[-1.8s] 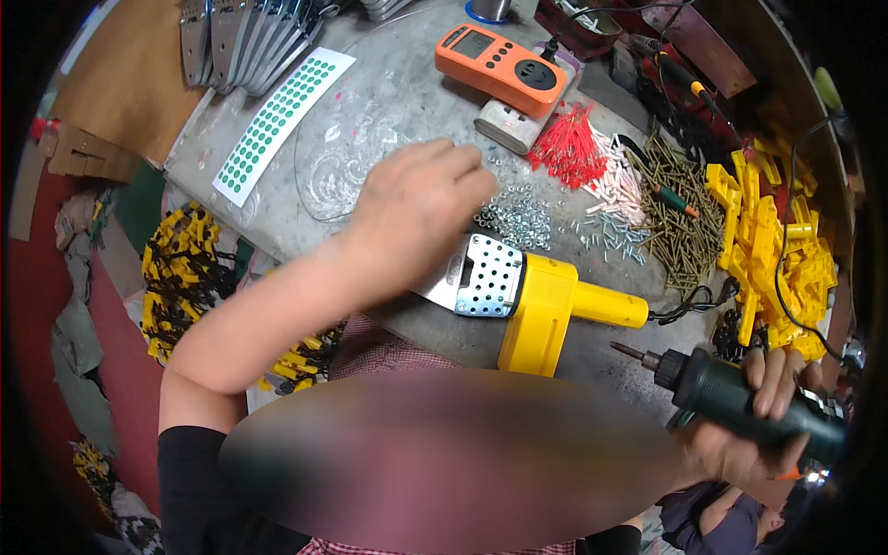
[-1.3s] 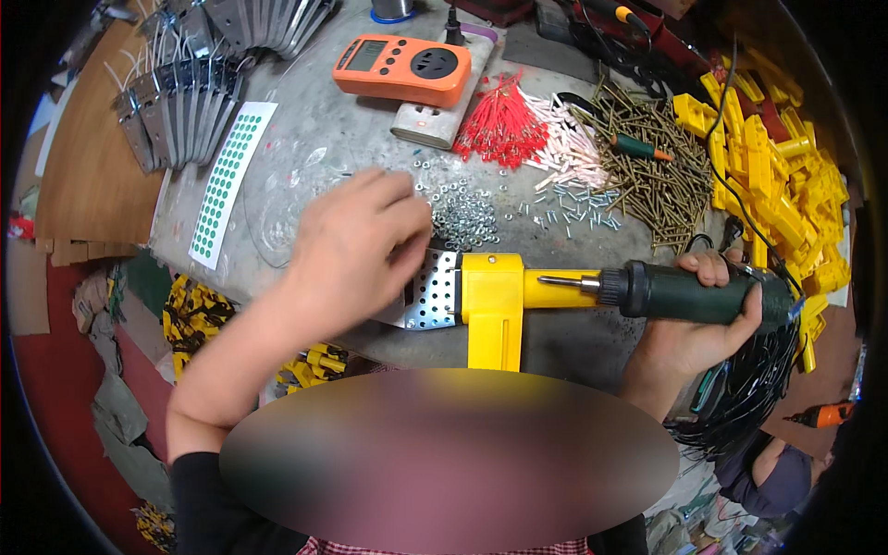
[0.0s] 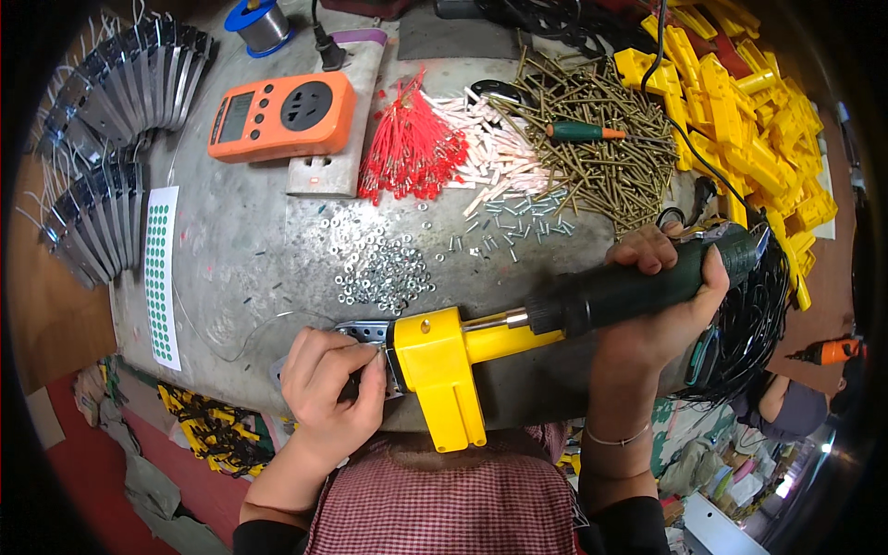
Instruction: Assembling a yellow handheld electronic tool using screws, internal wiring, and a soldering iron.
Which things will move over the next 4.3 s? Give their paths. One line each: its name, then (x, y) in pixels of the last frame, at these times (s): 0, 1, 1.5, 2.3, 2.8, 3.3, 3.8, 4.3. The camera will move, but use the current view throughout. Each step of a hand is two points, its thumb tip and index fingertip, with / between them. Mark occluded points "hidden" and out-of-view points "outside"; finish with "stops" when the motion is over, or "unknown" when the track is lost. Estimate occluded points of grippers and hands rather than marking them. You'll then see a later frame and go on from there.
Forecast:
dark green electric screwdriver: (638, 287) (298, 392) (499, 552) (470, 479) (598, 391) (647, 371) (555, 407) (581, 410)
left hand: (375, 355)/(369, 355) (378, 349)/(377, 336) (332, 318)/(328, 308) (394, 387)/(385, 391) (386, 388)/(378, 392) (383, 391)/(374, 393) (387, 389)/(380, 380) (397, 392)/(396, 387)
right hand: (719, 252)/(681, 230) (724, 251)/(686, 225) (734, 310)/(708, 275) (720, 319)/(694, 290) (723, 317)/(689, 290) (724, 329)/(689, 295) (716, 322)/(689, 295) (729, 340)/(703, 310)

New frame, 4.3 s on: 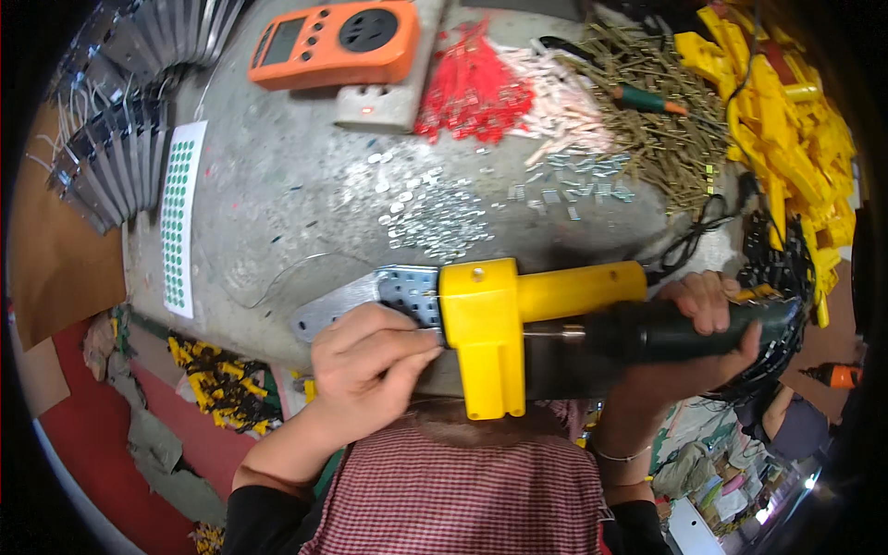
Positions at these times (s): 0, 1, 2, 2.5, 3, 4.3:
yellow tool with metal plate and power cord: (475, 302) (367, 343) (293, 264) (293, 264) (293, 264) (309, 242)
dark green electric screwdriver: (687, 330) (779, 288) stops
sheet of green dot stickers: (180, 218) (180, 218) (191, 202) (206, 186) (170, 265) (182, 261)
left hand: (428, 347)/(429, 341) (318, 369)/(300, 345) (205, 239)/(181, 234) (212, 244)/(174, 202) (155, 241)/(160, 213) (391, 231)/(344, 166)
right hand: (761, 324)/(739, 289) (765, 203)/(762, 181) (393, 13)/(374, 16) (237, 136)/(218, 65) (152, 192)/(119, 154) (330, 16)/outside

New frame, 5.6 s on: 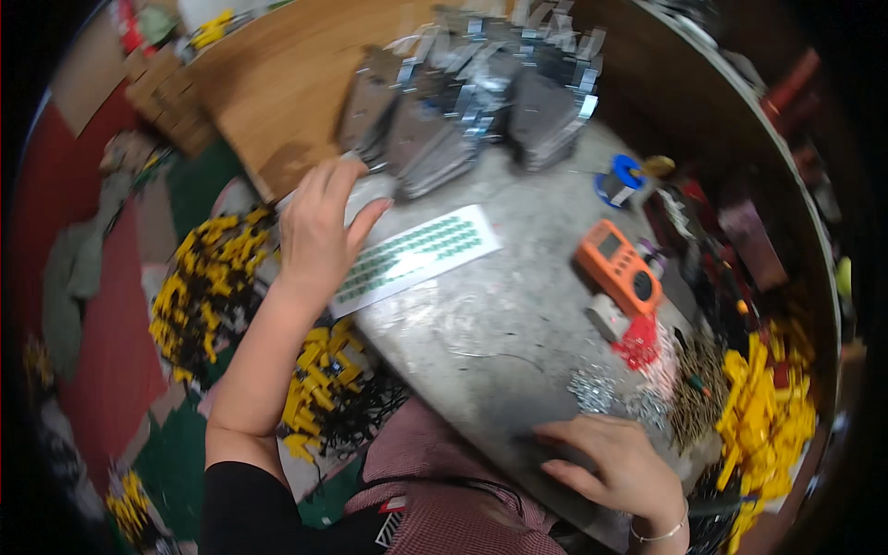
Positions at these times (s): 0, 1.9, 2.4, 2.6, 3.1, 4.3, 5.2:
metal heating plate with white wires: hidden (583, 454) (557, 442) (543, 435) (544, 442) (559, 461) (559, 461)
yellow plastic handle housing: hidden hidden hidden hidden (742, 375) (600, 376) (640, 415)
long brass screws: hidden hidden hidden hidden hidden (659, 341) (681, 443)
left hand: (376, 201)/(356, 176) (598, 486)/(636, 429) (577, 491)/(635, 445) (572, 488)/(621, 451) (577, 509)/(624, 464) (609, 402)/(591, 357) (628, 450)/(637, 405)
right hand: (549, 466)/(547, 430) (668, 449)/(675, 439) (591, 494)/(605, 479) (684, 455)/(689, 444) (730, 406)/(730, 413) (666, 346)/(668, 340) (684, 448)/(687, 435)

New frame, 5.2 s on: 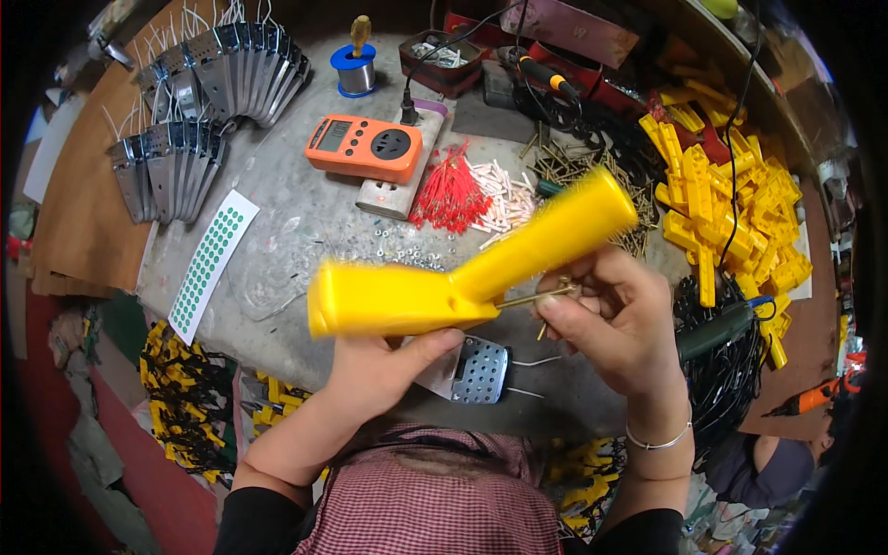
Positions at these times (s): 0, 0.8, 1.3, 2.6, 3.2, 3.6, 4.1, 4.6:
dark green electric screwdriver: (715, 330) (715, 330) (715, 330) (712, 335) (660, 350) (652, 353) (633, 351) (632, 353)
metal heating plate with white wires: (462, 369) (462, 369) (439, 369) (399, 354) (396, 350) (396, 355) (421, 366) (421, 366)
yellow plastic handle housing: (451, 289) (466, 298) (542, 369) (516, 364) (508, 355) stops
left hand: (455, 340)/(445, 278) (484, 339)/(480, 287) (495, 418)/(509, 338) (480, 407)/(542, 369) (476, 403)/(536, 331) (479, 401)/(535, 334) (461, 370)/(470, 297) (380, 317)/(381, 305)
right hand: (546, 305)/(548, 281) (541, 361)/(546, 309) (572, 406)/(571, 361) (685, 336)/(731, 338) (709, 343)/(690, 310) (706, 346)/(684, 321) (690, 339)/(669, 314) (690, 340)/(673, 316)

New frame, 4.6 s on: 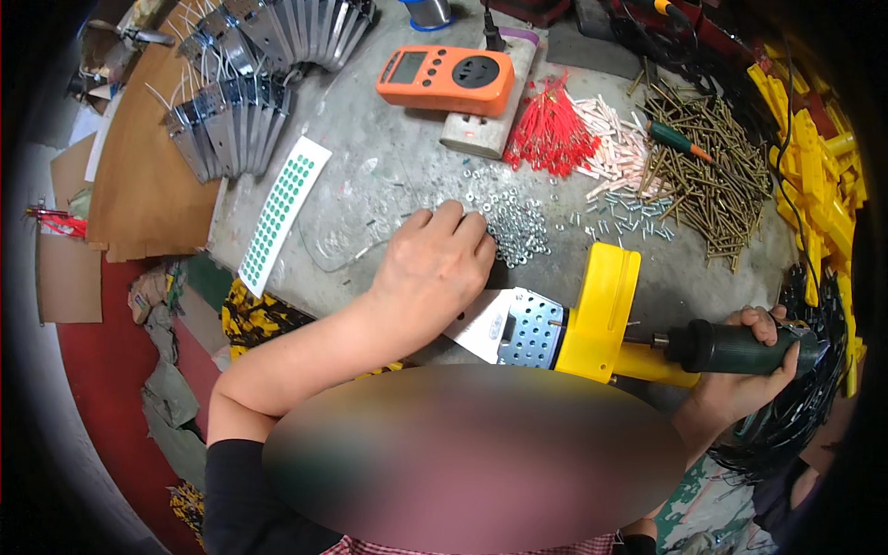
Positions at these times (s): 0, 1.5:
left hand: (466, 270)/(467, 256) (541, 337)/(544, 325)

